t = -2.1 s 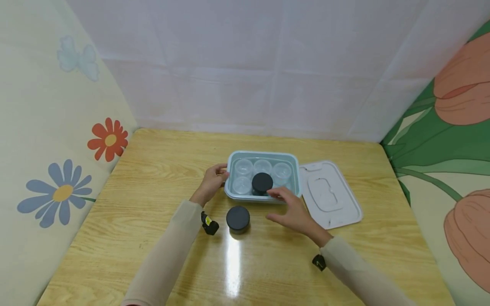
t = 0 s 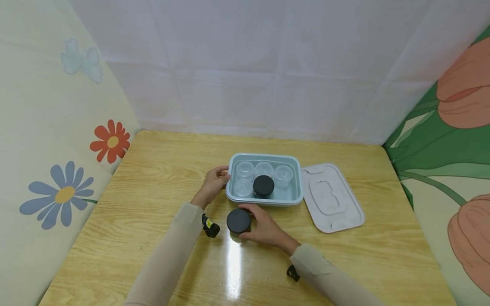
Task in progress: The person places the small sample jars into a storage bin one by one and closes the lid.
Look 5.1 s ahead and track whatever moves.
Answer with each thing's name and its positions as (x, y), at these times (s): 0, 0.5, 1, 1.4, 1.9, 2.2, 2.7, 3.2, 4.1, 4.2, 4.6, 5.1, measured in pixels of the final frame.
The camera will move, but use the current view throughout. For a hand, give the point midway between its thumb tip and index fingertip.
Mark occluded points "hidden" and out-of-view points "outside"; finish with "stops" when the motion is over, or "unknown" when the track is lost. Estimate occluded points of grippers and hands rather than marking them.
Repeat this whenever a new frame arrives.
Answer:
small jar with black lid: (239, 222) (239, 221) (240, 222) (247, 221) (261, 215) (272, 206) (284, 194) (290, 186) (288, 186) (288, 186) (285, 189) (284, 189)
right hand: (230, 221) (229, 221) (230, 221) (237, 221) (251, 213) (262, 205) (274, 193) (282, 183) stops

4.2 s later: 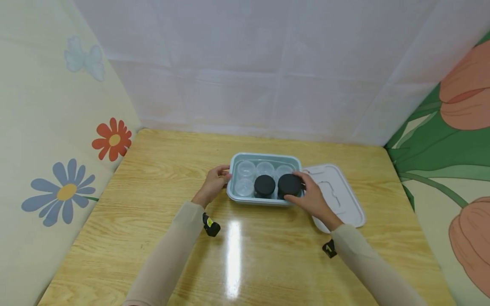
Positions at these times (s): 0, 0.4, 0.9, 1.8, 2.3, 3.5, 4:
left hand: (223, 171) (223, 171) (223, 171) (222, 170) (220, 171) (216, 195) (226, 207)
right hand: (280, 184) (282, 184) (282, 184) (284, 184) (286, 184) (322, 192) (342, 202)

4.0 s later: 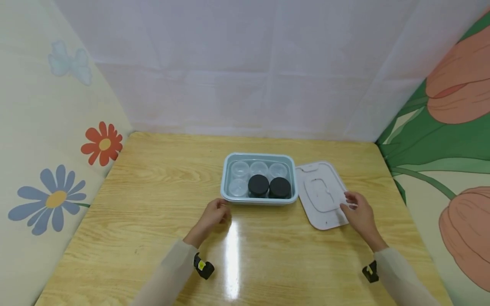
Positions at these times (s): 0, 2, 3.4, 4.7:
white storage bin lid: (325, 196) (331, 209) (336, 219) (347, 218)
left hand: (220, 208) (283, 211) (293, 201) (303, 202)
right hand: (336, 199) (360, 223) (369, 231) (384, 225)

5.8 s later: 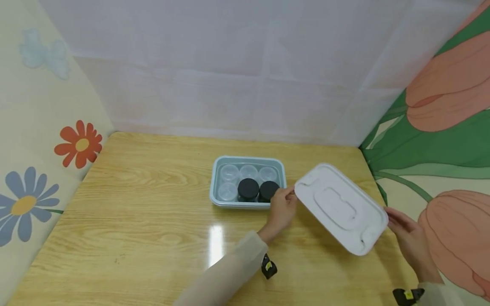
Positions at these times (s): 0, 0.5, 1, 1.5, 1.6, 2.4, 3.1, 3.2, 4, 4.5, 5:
white storage bin lid: (341, 208) (326, 199) (309, 194) (290, 190) (287, 190) (260, 189) (256, 178) (255, 176) (252, 173) (250, 176) (249, 179)
left hand: (287, 191) (272, 184) (257, 182) (236, 179) (234, 179) (202, 175) (198, 157) (198, 155) (203, 145) (206, 150) (206, 156)
right hand: (376, 214) (360, 205) (343, 199) (324, 195) (322, 195) (297, 194) (288, 194) (287, 195) (281, 199) stops

